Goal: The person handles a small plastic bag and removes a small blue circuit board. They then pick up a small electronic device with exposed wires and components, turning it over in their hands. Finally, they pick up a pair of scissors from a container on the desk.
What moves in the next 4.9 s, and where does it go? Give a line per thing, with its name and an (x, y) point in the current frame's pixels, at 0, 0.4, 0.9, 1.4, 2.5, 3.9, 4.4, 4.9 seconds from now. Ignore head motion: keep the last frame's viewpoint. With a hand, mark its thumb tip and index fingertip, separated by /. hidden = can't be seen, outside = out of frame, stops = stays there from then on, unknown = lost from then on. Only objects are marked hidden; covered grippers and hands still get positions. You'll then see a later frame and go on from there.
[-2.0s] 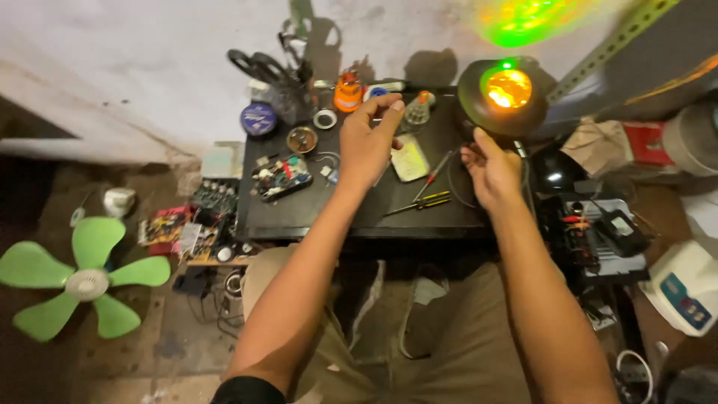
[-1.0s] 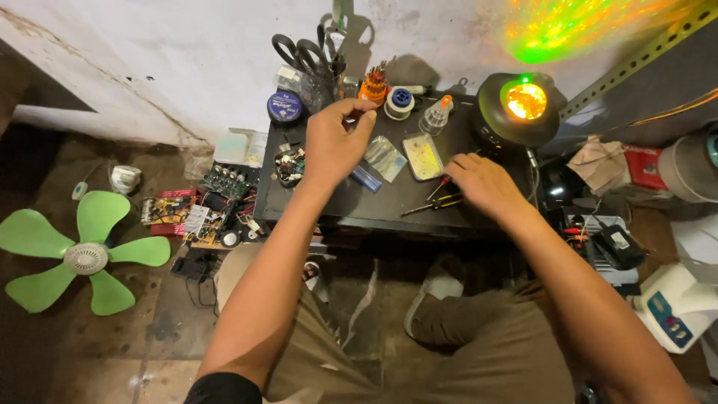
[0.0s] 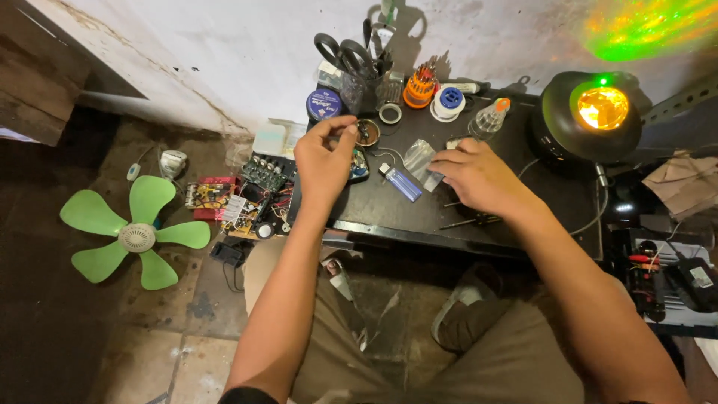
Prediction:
small clear plastic bag: (422, 162) (415, 152) (466, 127) (460, 122) (471, 139) (461, 142) stops
left hand: (350, 132)/(352, 123) (386, 127)/(391, 116) (444, 130)/(448, 124) (462, 142)/(454, 132) (468, 141)/(469, 136) (464, 139)/(460, 151) (466, 139)/(462, 147) (463, 139)/(461, 145)
right hand: (443, 181)/(433, 171) (436, 158)/(432, 154) (481, 134)/(481, 128) (468, 149)/(469, 128) (479, 144)/(473, 140) (476, 146)/(466, 142) (475, 153)/(467, 145) (471, 156)/(465, 142)

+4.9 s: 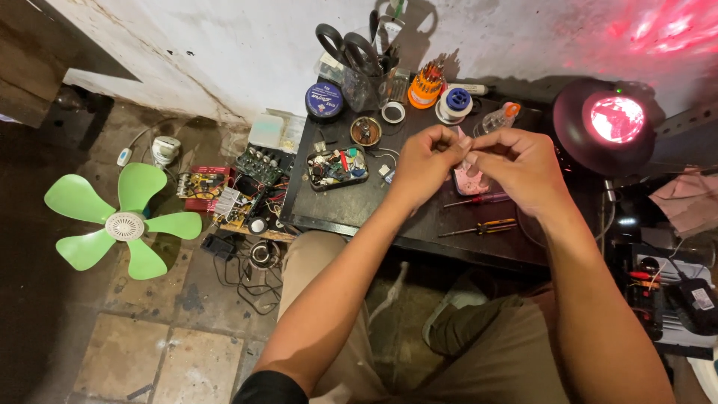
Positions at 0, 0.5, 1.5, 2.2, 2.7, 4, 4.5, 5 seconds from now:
small green knob component: (352, 151) (352, 151) hidden hidden hidden hidden (336, 156) (354, 137)
left hand: (466, 143)/(463, 149) (450, 153)/(449, 158) (465, 163)/(466, 145) (465, 163)/(464, 152) (465, 164)/(463, 158) (469, 159)/(466, 167) (468, 158)/(465, 171) (480, 172)/(476, 187)
right hand: (473, 162)/(467, 147) (477, 151)/(471, 143) (355, 159)/(363, 156) (350, 157)/(349, 157) (346, 151)/(351, 152) (336, 152)/(348, 151) (337, 157)/(344, 151) (360, 141)/(355, 132)

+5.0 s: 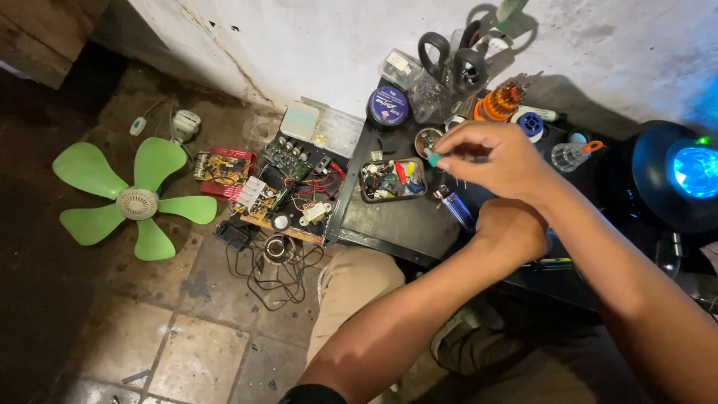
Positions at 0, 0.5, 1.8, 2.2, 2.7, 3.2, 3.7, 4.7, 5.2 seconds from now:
small metal tin of electronic components: (393, 180) (393, 180) (512, 165) (546, 220) (501, 259) (494, 288) (493, 290) (489, 272) (489, 272)
small green knob component: (434, 159) (409, 167) hidden hidden hidden hidden hidden hidden hidden
left hand: (546, 206)/(539, 222) (540, 210)/(532, 220) (498, 226)/(503, 203) (494, 215)/(486, 184) (487, 249)/(487, 223) (477, 267)/(482, 249) (475, 266)/(483, 251) (458, 253)/(469, 237) (461, 255)/(471, 239)
right hand: (442, 165)/(437, 154) (423, 165)/(428, 161) (522, 201)/(542, 137) (559, 253)/(583, 198) (521, 309)/(523, 235) (525, 214)/(524, 204) (442, 152)/(440, 149) (440, 141)/(439, 137) (440, 132)/(440, 127)

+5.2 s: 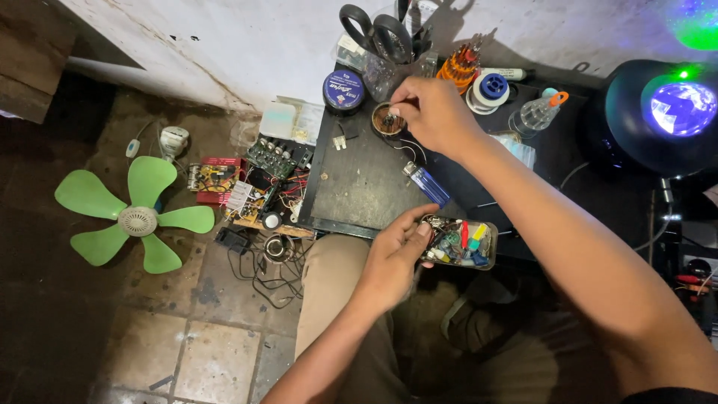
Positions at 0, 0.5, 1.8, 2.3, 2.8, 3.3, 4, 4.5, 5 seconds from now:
small metal tin of electronic components: (459, 242) (455, 244) (455, 240) (454, 231) (452, 223) stops
left hand: (424, 229)/(435, 211) (421, 229)/(432, 211) (416, 224)/(432, 206) (425, 219)/(437, 198) (422, 213)/(431, 193) (426, 215)/(433, 193) (432, 215)/(440, 193) (429, 212)/(438, 192) (426, 212)/(436, 192)
right hand: (394, 107)/(394, 102) (390, 119)/(391, 122) (411, 141)/(404, 133) (483, 226)/(456, 220) (486, 215)/(471, 220) (485, 218)/(470, 217) (459, 219)/(463, 219) (488, 205)/(479, 205) (481, 206)/(473, 207)

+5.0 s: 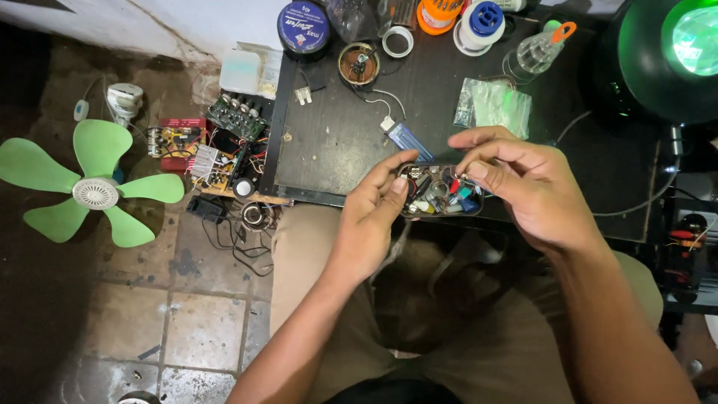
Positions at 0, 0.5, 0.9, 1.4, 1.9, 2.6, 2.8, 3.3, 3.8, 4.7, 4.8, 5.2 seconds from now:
right hand: (469, 170)/(458, 171) (461, 171)/(450, 166) (453, 181)/(452, 177) (443, 205)/(443, 181) (453, 181)/(449, 177) (462, 186)/(463, 180) (464, 213)/(460, 215) (446, 225)/(440, 192) (461, 204)/(450, 184) (468, 213)/(463, 202) (467, 216)/(458, 201) (466, 219)/(457, 198)

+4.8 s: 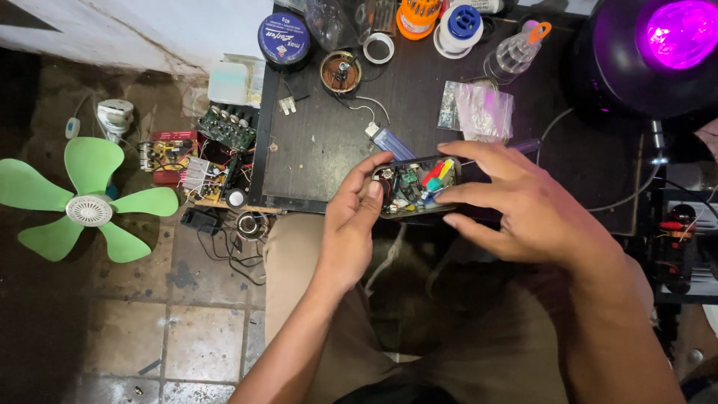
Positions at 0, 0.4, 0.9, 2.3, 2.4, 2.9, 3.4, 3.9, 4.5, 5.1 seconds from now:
right hand: (450, 220)/(440, 205) (449, 223)/(439, 202) (435, 212)/(433, 203) (437, 228)/(437, 218) (438, 227)/(438, 217) (455, 222)/(447, 201) (456, 220)/(459, 169) (455, 215)/(455, 168) (403, 213)/(411, 146) (424, 190)/(421, 147)

